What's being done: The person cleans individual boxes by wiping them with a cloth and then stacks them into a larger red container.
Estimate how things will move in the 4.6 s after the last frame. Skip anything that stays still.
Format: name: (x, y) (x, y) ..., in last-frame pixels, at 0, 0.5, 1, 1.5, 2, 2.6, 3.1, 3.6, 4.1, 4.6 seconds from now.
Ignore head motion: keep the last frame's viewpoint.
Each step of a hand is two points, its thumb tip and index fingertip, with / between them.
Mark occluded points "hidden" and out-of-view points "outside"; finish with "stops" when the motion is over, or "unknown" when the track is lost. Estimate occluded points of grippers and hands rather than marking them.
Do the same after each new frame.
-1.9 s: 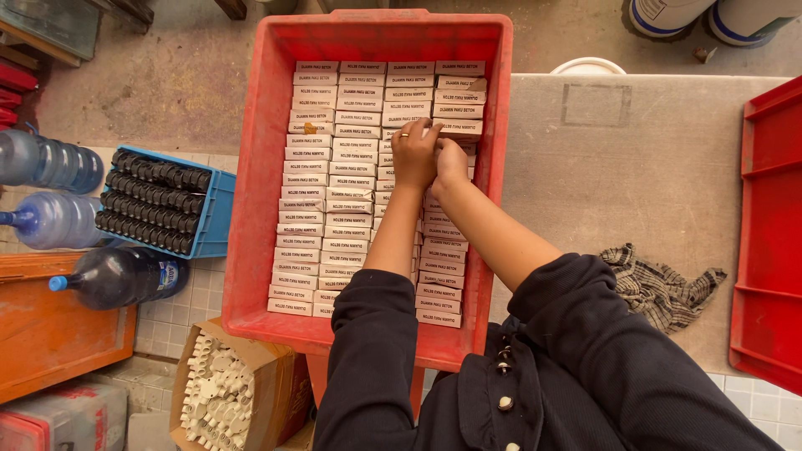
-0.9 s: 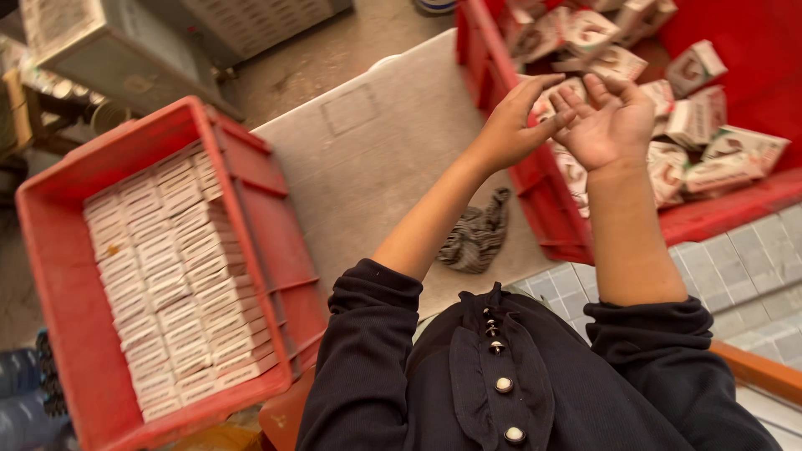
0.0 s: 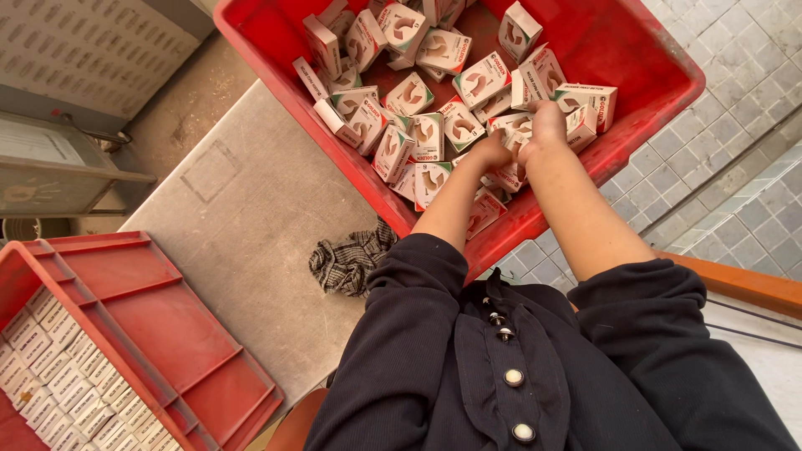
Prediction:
dark checkered cloth: (351, 261) (351, 261) (351, 261) (359, 269) (366, 258) (347, 276) (346, 284) (351, 275) (345, 279) (346, 279)
small white printed box: (513, 130) (501, 126) (444, 89) (260, 290) (292, 325) (294, 331) (289, 326) (293, 331) stops
left hand: (526, 159)/(514, 129) (499, 113)/(474, 113) (478, 131)/(409, 65) (293, 301)/(230, 285) (320, 347)/(266, 308) (319, 347)/(265, 309) (318, 344)/(262, 309) stops
right hand: (526, 105)/(529, 115) (512, 103)/(504, 116) (467, 107)/(468, 79) (289, 295)/(293, 267) (324, 295)/(303, 293) (304, 348)/(289, 321) (311, 365)/(285, 346) (306, 351)/(294, 333) (297, 348)/(280, 336) (287, 342)/(267, 324)

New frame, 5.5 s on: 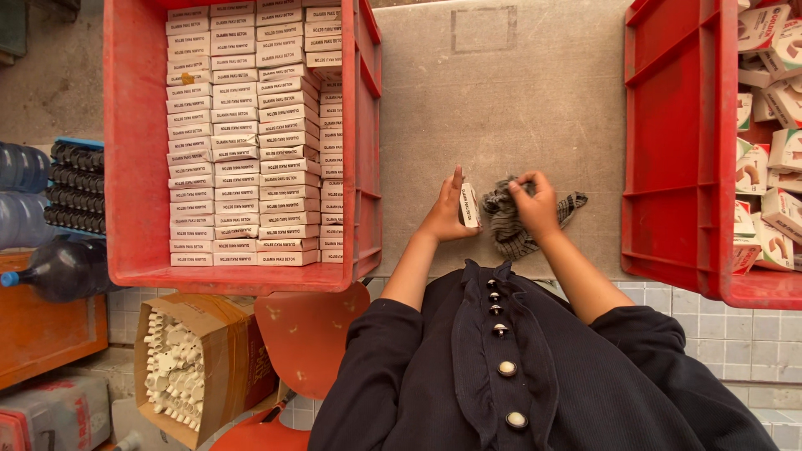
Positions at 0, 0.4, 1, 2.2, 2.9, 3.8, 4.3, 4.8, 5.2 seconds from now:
small white printed box: (469, 205) (472, 198) (476, 207) (479, 203) (457, 208) (453, 209) (448, 205) (455, 208) (462, 202)
left hand: (484, 240)/(462, 162) (488, 239)/(462, 165) (495, 238)/(463, 163) (489, 240)/(473, 165) (462, 246)/(445, 179) (459, 245)/(436, 175) (460, 245)/(436, 177) (462, 246)/(437, 176) (471, 249)/(451, 172)
right hand: (509, 183)/(515, 182) (475, 246)/(467, 224) (472, 215)/(463, 190) (497, 251)/(476, 232) (462, 264)/(448, 233) (445, 261)/(431, 231) (440, 253)/(430, 216) (460, 248)/(451, 223) (476, 236)/(451, 220)

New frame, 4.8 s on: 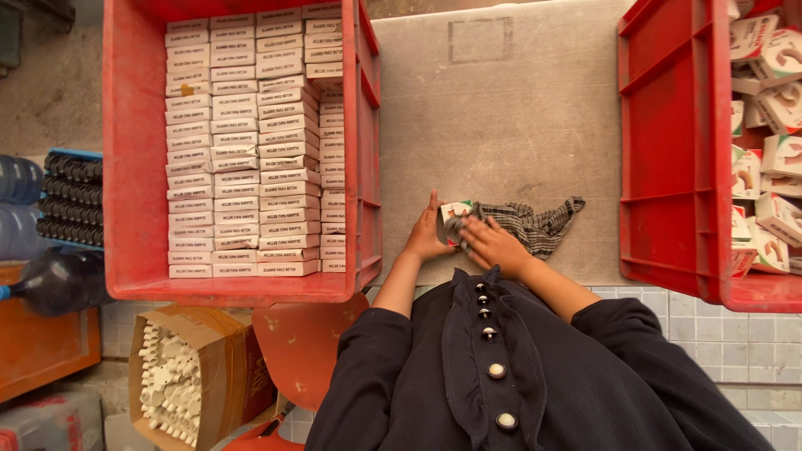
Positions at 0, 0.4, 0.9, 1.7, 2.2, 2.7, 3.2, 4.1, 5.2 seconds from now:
dark checkered cloth: (524, 227) (526, 226) (529, 225) (530, 224) (526, 234) (532, 229) (527, 224) (534, 226) (543, 228)
small white printed box: (455, 217) (462, 211) (471, 209) (463, 217) (466, 219) (466, 228) (464, 227) (460, 221) (284, 107)
left hand: (462, 255)/(437, 185) (471, 257)/(451, 182) (479, 252)/(460, 178) (476, 252)/(451, 179) (471, 258)/(465, 182) (469, 258)/(455, 190) (468, 256)/(451, 187) (468, 257)/(448, 202) (280, 120)/(258, 104)
right hand: (461, 256)/(451, 232) (476, 244)/(452, 229) (469, 263)/(458, 239) (457, 247)/(451, 216) (485, 199)/(480, 186) (466, 212)/(467, 213) (452, 257)/(446, 227) (497, 228)/(498, 214) (293, 122)/(319, 88)

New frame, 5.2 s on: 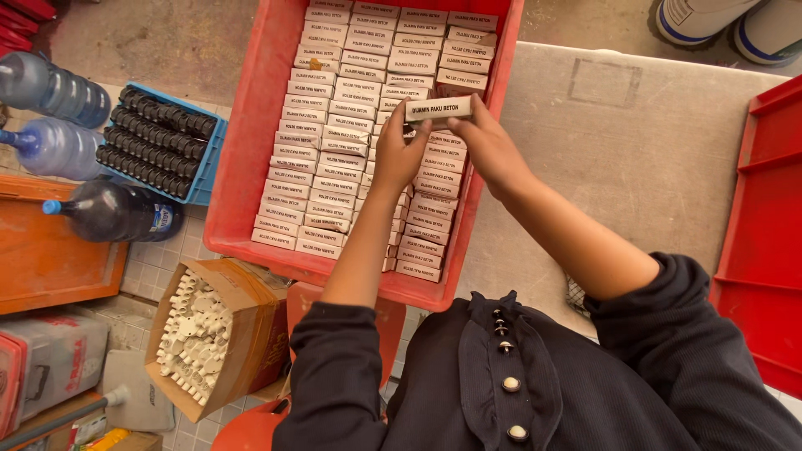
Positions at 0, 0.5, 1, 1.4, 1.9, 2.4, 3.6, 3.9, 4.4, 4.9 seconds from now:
small white printed box: (439, 109) (450, 86) (459, 84) (460, 88) (456, 89) (460, 87) hidden hidden hidden hidden
small white printed box: hidden hidden hidden hidden hidden hidden outside outside outside (713, 217)
left hand: (432, 121)/(408, 99) (452, 94)/(434, 70) (439, 105)/(443, 67) (449, 118)/(459, 84) (443, 122)/(456, 77) (444, 93)/(449, 58) outside outside outside (671, 219)/(659, 219)
right hand: (452, 127)/(476, 99) (439, 62)/(465, 79) (433, 69)/(467, 81) (434, 79)/(487, 88) (427, 85)/(469, 91) (434, 81)/(433, 88) outside outside outside (732, 246)/(770, 202)

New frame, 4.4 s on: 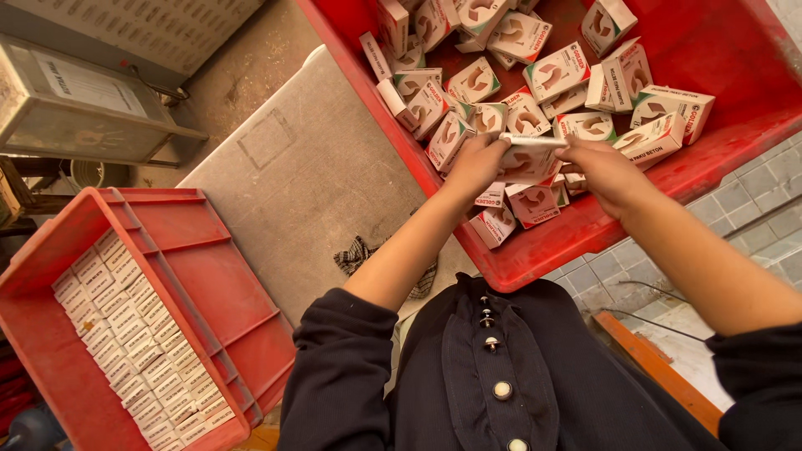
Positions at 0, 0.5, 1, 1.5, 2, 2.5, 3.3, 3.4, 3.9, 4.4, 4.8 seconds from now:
dark checkered cloth: (376, 261) (376, 261) (399, 260) (391, 261) (404, 254) (401, 260) (401, 258) (403, 254) (409, 250) (408, 252) (397, 268)
small white printed box: (531, 158) (327, 233) (326, 293) (334, 289) (340, 280) (339, 281) (341, 284) (342, 280) (343, 279) (342, 279) (336, 281)
left hand: (514, 142)/(513, 145) (314, 253)/(327, 244) (343, 325)/(309, 309) (354, 310)/(310, 265) (360, 304)/(315, 262) (362, 303)/(316, 262) (361, 304)/(318, 263) (363, 304)/(318, 262) (364, 303)/(318, 262) (364, 305)/(317, 263) (362, 301)/(311, 256)
right hand: (562, 154)/(573, 141) (341, 250)/(323, 211) (335, 286)/(319, 260) (346, 277)/(317, 259) (358, 294)/(350, 271) (350, 293)/(339, 268) (343, 294)/(325, 277) (349, 289)/(338, 268) (353, 293)/(345, 268) (361, 293)/(347, 277) (372, 269)/(344, 263)

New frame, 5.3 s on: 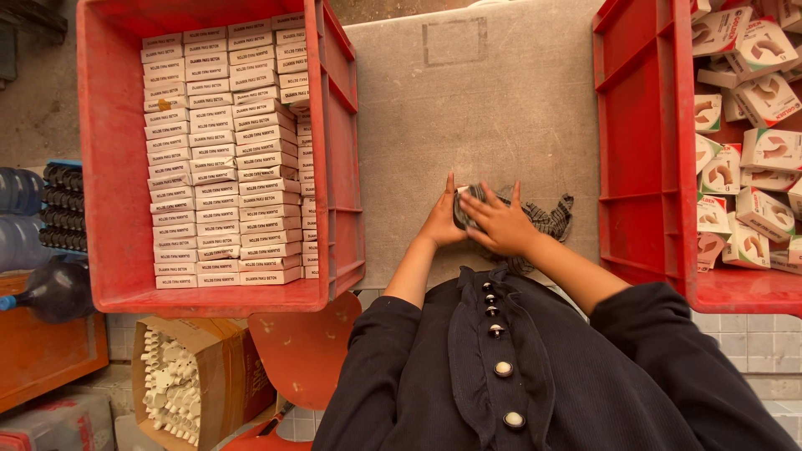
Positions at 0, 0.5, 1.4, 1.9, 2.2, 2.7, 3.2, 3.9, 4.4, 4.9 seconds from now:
dark checkered cloth: (524, 223) (527, 228) (544, 228) (546, 223) (538, 222) (538, 224) (544, 228) (555, 230) (543, 223) (543, 227)
left hand: (482, 241)/(454, 169) (483, 241)/(455, 168) (466, 250)/(453, 184) (465, 250)/(448, 181) (465, 249)/(447, 180) (464, 248)/(445, 181) (463, 250)/(446, 181) (472, 251)/(452, 177) stops
right hand: (461, 234)/(452, 204) (461, 232)/(450, 203) (468, 272)/(456, 236) (467, 267)/(457, 234) (450, 254)/(441, 224) (448, 255)/(437, 229) (458, 257)/(455, 223) (501, 225)/(496, 203) (456, 235)/(452, 200) (451, 234)/(446, 202)

